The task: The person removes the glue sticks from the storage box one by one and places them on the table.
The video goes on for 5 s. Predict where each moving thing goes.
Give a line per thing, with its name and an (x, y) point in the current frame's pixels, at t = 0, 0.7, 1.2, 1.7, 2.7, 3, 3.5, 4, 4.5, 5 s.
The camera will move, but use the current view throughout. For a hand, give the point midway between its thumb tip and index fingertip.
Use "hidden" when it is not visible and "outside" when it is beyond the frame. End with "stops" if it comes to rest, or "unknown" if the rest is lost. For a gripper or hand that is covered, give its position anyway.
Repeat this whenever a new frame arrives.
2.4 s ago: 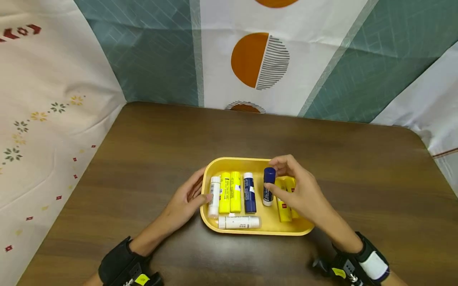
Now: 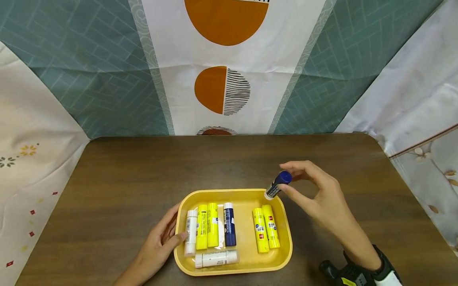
dark blue glue stick: (278, 185) (290, 177) (301, 173) (303, 174) (309, 172) stops
right hand: (280, 179) (291, 169) (300, 165) (302, 166) (309, 164) (308, 165) (308, 161) (308, 159) (298, 164) (272, 197)

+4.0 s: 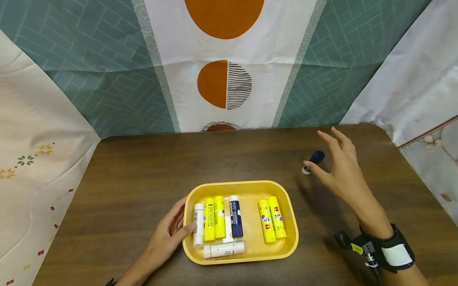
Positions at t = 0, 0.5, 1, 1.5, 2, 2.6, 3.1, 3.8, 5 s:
yellow glue stick: (267, 221) (267, 221) (267, 221) (267, 221) (266, 220) (265, 221) (264, 220) (260, 207) (264, 196)
right hand: (312, 149) (302, 154) (276, 188) (263, 217) (262, 224) (259, 230) (258, 230) (257, 219) (262, 201)

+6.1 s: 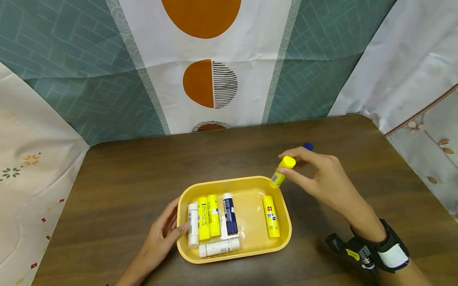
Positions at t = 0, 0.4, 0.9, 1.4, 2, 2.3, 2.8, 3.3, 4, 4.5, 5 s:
yellow glue stick: (283, 172) (312, 153) (337, 152) (332, 156) (328, 157) (326, 159) stops
right hand: (280, 167) (313, 146) (336, 147) (331, 152) (328, 153) (325, 156) (324, 152) (325, 150) (330, 145) (321, 150) (313, 155)

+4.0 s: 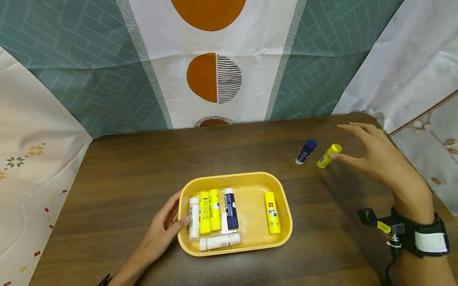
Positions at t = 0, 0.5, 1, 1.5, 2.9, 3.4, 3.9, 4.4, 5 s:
dark blue glue stick: (231, 209) (231, 209) (231, 209) (231, 209) (231, 209) (231, 209) (232, 206) (231, 206) (236, 200)
right hand: (334, 143) (324, 147) (317, 151) (295, 166) (233, 219) (227, 221) (229, 217) (225, 209) (229, 204)

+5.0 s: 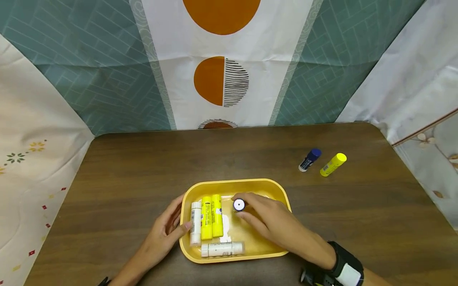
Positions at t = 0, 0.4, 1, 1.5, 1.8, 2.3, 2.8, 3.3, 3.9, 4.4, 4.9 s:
dark blue glue stick: (239, 205) (240, 208) (260, 195) (298, 178) (317, 176) (348, 188) (349, 193) (345, 195) stops
right hand: (234, 210) (236, 213) (255, 198) (297, 180) (317, 177) (350, 188) (349, 193) (344, 196) (356, 191) (329, 187) (262, 197)

